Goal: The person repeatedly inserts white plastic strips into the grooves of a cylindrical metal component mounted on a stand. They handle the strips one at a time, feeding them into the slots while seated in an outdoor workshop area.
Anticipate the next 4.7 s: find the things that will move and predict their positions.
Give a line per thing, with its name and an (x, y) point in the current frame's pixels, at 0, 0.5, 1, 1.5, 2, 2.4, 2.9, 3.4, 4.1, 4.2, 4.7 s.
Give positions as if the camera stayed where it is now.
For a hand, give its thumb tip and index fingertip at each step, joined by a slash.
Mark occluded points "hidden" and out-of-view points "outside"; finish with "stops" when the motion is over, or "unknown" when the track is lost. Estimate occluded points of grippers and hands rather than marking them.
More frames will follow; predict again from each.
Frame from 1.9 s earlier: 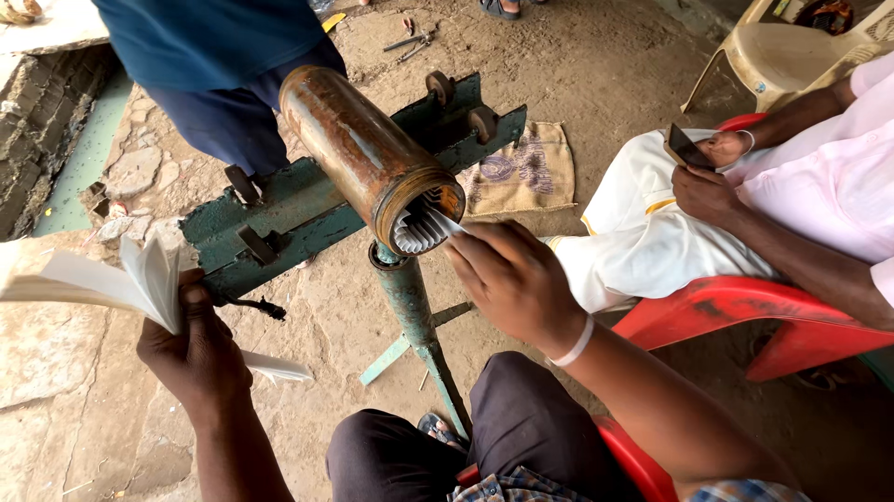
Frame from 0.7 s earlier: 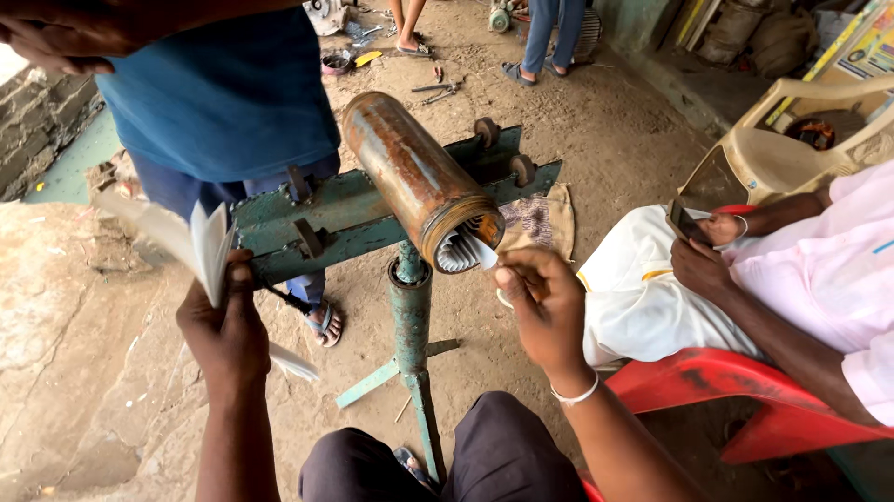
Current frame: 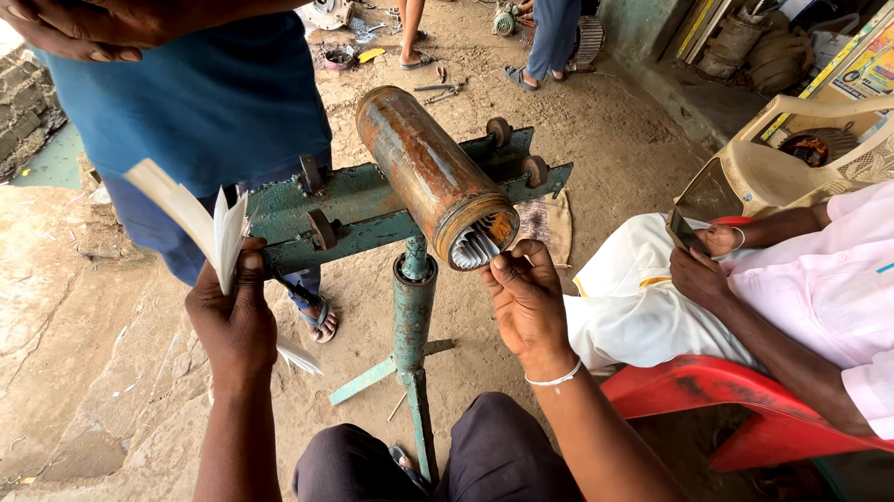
bunch of white plastic strips: (219, 244) (371, 360) (435, 375) (429, 369) (485, 439) (418, 330) (473, 437) (441, 416) (451, 374) (422, 357) (284, 252)
white plastic strip: hidden hidden (462, 369) (495, 398) (484, 380) (473, 368) hidden hidden (477, 398) (480, 368) (495, 223)
left hand: (257, 251)/(262, 241) (387, 394)/(402, 390) (452, 403)/(456, 435) (450, 390)/(457, 375) (463, 407)/(470, 385) (452, 365)/(455, 343) (429, 405)/(447, 388) (413, 415)/(428, 389) (428, 369)/(444, 348) (389, 348)/(397, 330) (305, 265)/(280, 234)
right hand: (500, 263)/(515, 253) (491, 312)/(498, 310) (457, 385)/(450, 394) (500, 370)/(498, 363) (514, 368)/(502, 358) (500, 377)/(492, 377) (479, 411)/(476, 394) (486, 426)/(485, 396) (501, 407)/(481, 388) (510, 369)/(483, 341) (543, 266)/(510, 228)

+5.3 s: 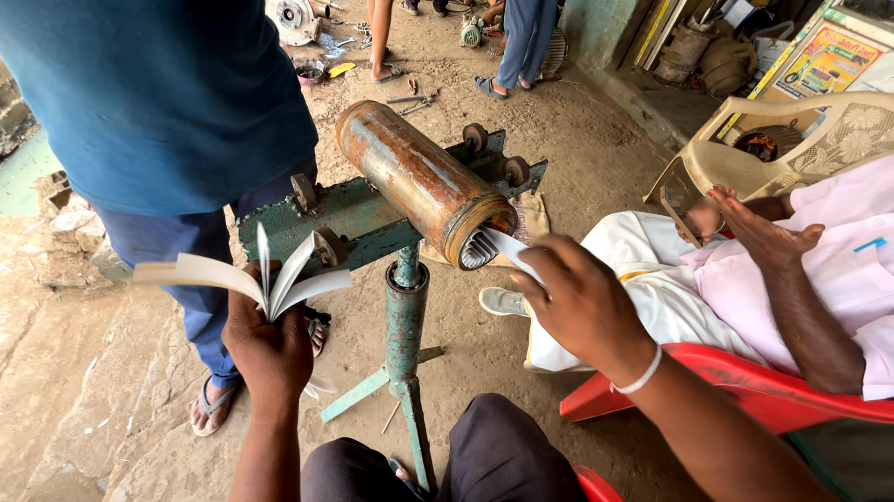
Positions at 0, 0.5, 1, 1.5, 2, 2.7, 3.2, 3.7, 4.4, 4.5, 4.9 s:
bunch of white plastic strips: (265, 286) (254, 282) (254, 287) (249, 286) (255, 285) (246, 278) (244, 280) (237, 273) (264, 319) (285, 324) (220, 380)
white plastic strip: (511, 251) (502, 253) (515, 271) (513, 260) (507, 254) (495, 261) (487, 256) (483, 252) hidden hidden hidden
rusty metal cylinder: (425, 183) (425, 183) (425, 183) (425, 183) (425, 183) (425, 183) (425, 183) (425, 183) (437, 171) (447, 164) (423, 185)
green metal swivel stand: (388, 216) (389, 216) (397, 221) (405, 220) (409, 225) (407, 218) (396, 215) (396, 213) (396, 204) (402, 197) (389, 207)
left hand: (293, 291)/(270, 263) (290, 289)/(266, 266) (293, 288)/(265, 266) (288, 284)/(251, 266) (293, 274)/(252, 262) (281, 277)/(251, 256) (279, 275)/(257, 261) (279, 278)/(254, 258) (297, 323)/(275, 295) (309, 322)/(283, 296) (299, 352)/(278, 328)
right hand: (519, 279)/(520, 256) (513, 288)/(513, 269) (530, 305)/(532, 285) (534, 305)/(535, 283) (521, 291)/(522, 269) (513, 276)/(515, 257) (506, 267)/(505, 255) (498, 260)/(515, 248) (441, 238)/(512, 191) (451, 228)/(526, 189) (478, 288)/(533, 238)

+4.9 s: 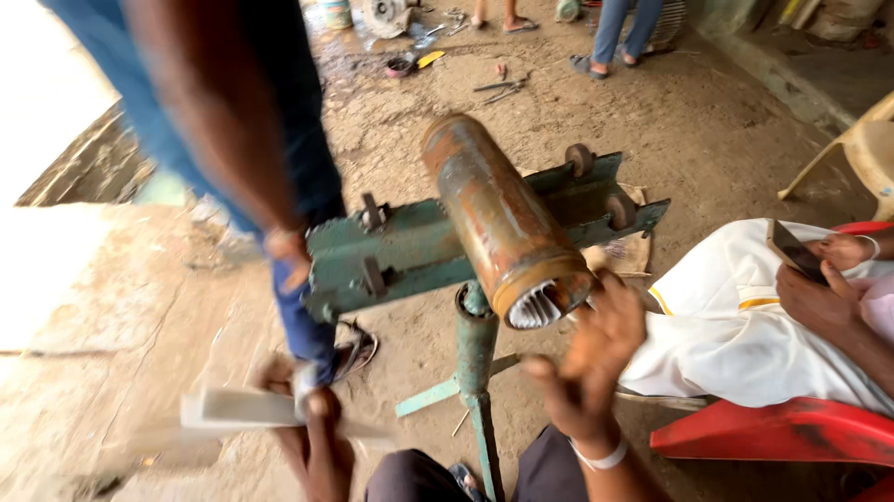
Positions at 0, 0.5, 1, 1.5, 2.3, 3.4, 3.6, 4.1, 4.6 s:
bunch of white plastic strips: (265, 409) (501, 441) (496, 433) (479, 458) (506, 495) (440, 428) (432, 442) (227, 303) (304, 277)
white plastic strip: hidden (531, 433) (536, 428) (562, 458) (538, 494) (503, 485) (494, 494) (527, 393) (533, 289)
green metal swivel stand: (461, 244) (461, 244) (461, 244) (461, 244) (461, 244) (461, 244) (461, 244) (461, 244) (433, 246)
left hand: (344, 384)/(326, 354) (520, 476)/(527, 498) (523, 463)/(541, 472) (522, 492)/(530, 456) (504, 476)/(508, 448) (486, 469)/(493, 454) (475, 478)/(483, 462) (255, 319)/(266, 297) (305, 315)/(299, 286)
right hand: (537, 355)/(616, 295) (517, 449)/(513, 444) (546, 444)/(541, 426) (564, 461)/(575, 450) outside/(532, 488) outside/(513, 500) outside/(498, 487) (593, 469)/(543, 403) (586, 358)/(536, 295)

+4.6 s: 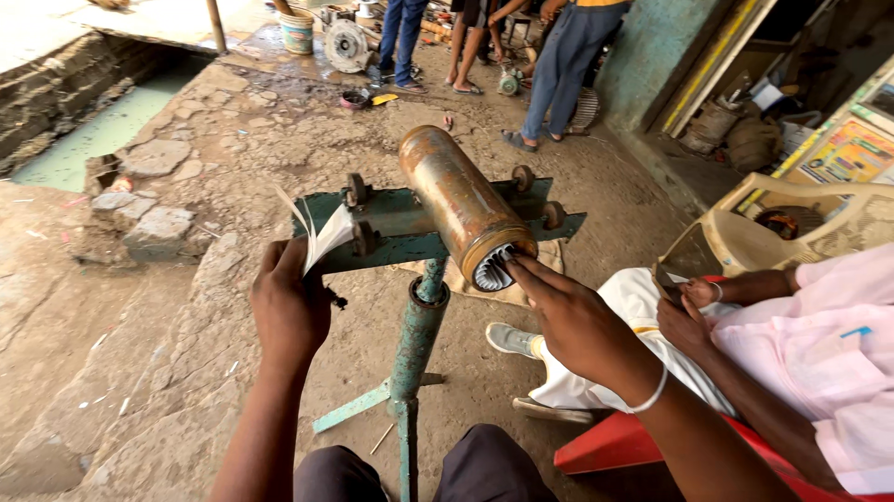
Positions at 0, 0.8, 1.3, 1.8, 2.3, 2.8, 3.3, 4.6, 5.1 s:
bunch of white plastic strips: (321, 234) (324, 254) (344, 247) (351, 241) (342, 241) (324, 250) (303, 245) (326, 246) (326, 238)
white plastic strip: (508, 259) (526, 282) (537, 288) (545, 290) (537, 288) (538, 290) (538, 277) (524, 283) (519, 282)
left hand: (315, 268)/(317, 241) (320, 285)/(325, 255) (326, 290)/(327, 251) (331, 284)/(328, 244) (321, 284)/(323, 243) (308, 274)/(320, 246) (304, 260)/(319, 245) (315, 271)/(320, 238) (308, 275)/(315, 234)
right hand: (542, 313)/(511, 263) (520, 292)/(521, 266) (534, 294)/(539, 290) (534, 304)/(548, 292) (541, 302)/(543, 296) (548, 319)/(556, 314) (538, 304)/(550, 296) (540, 305)/(547, 292) (532, 306)/(536, 288)

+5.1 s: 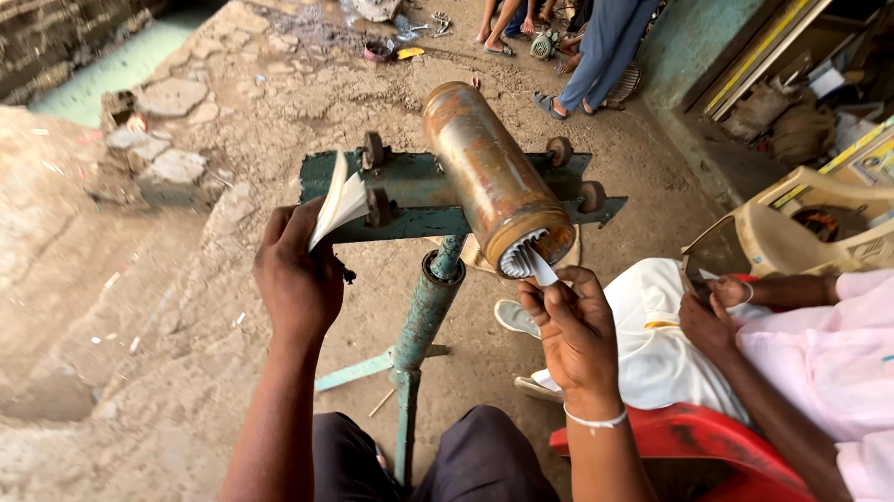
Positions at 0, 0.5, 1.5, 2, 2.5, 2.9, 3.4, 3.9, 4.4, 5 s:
bunch of white plastic strips: (338, 205) (347, 211) (318, 224) (455, 383) (448, 375) (509, 413) (475, 385) (442, 369) (440, 363) (388, 322)
white plastic strip: (541, 268) (540, 266) (523, 275) hidden hidden hidden hidden hidden hidden hidden
white plastic strip: hidden hidden hidden (469, 389) (483, 373) (524, 474) (483, 469) (474, 401) (477, 421) (499, 349)
left hand: (317, 243)/(326, 200) (317, 251)/(325, 207) (300, 259)/(296, 220) (464, 409)/(465, 442) (461, 389)/(477, 405) (481, 411)/(487, 379) (469, 408)/(468, 395) (462, 397)/(458, 392) (459, 405)/(459, 402) (389, 289)/(422, 292)
right hand: (552, 295)/(558, 275) (547, 283)/(567, 276) (522, 300)/(544, 278) (465, 405)/(461, 389) (495, 377)/(482, 372) (494, 390)/(500, 378) (479, 417)/(480, 397) (483, 431)/(478, 413) (483, 437)/(468, 412) (508, 378)/(500, 348)

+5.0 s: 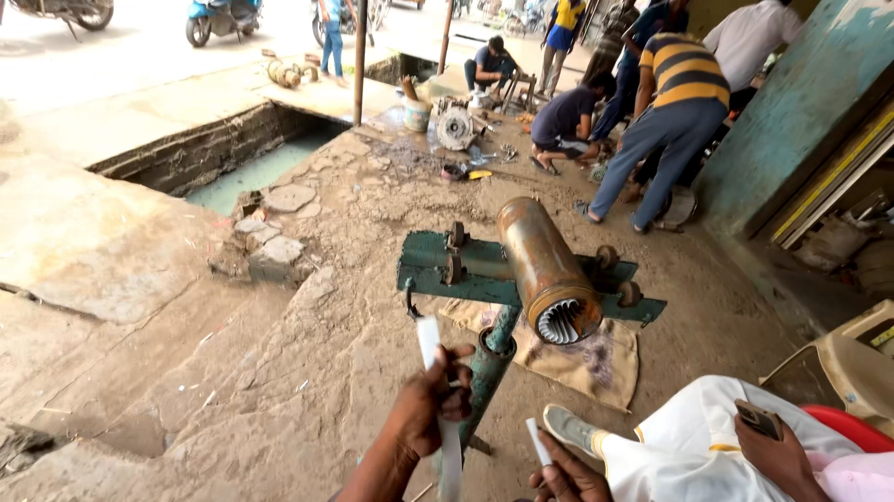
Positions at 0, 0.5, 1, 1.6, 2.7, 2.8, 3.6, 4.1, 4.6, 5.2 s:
bunch of white plastic strips: (437, 383) (371, 308) (405, 258) (410, 265) (391, 253) stops
white plastic strip: (538, 441) (554, 464) (570, 321) (583, 319) (570, 322) (575, 326) (572, 330) (574, 335) (569, 329) (577, 337)
left hand: (443, 354)/(470, 362) (391, 324)/(397, 315) (406, 275)/(404, 266) (406, 286)/(405, 266) (394, 269)/(396, 272) stops
right hand: (544, 474)/(539, 440) (560, 490)/(553, 453) (604, 371)/(578, 325) (602, 363)/(585, 330) (574, 343)/(578, 335) (574, 351)/(579, 340) (577, 362)/(581, 348) (576, 361)/(581, 350) (573, 356)/(577, 345) (588, 358)/(595, 347)

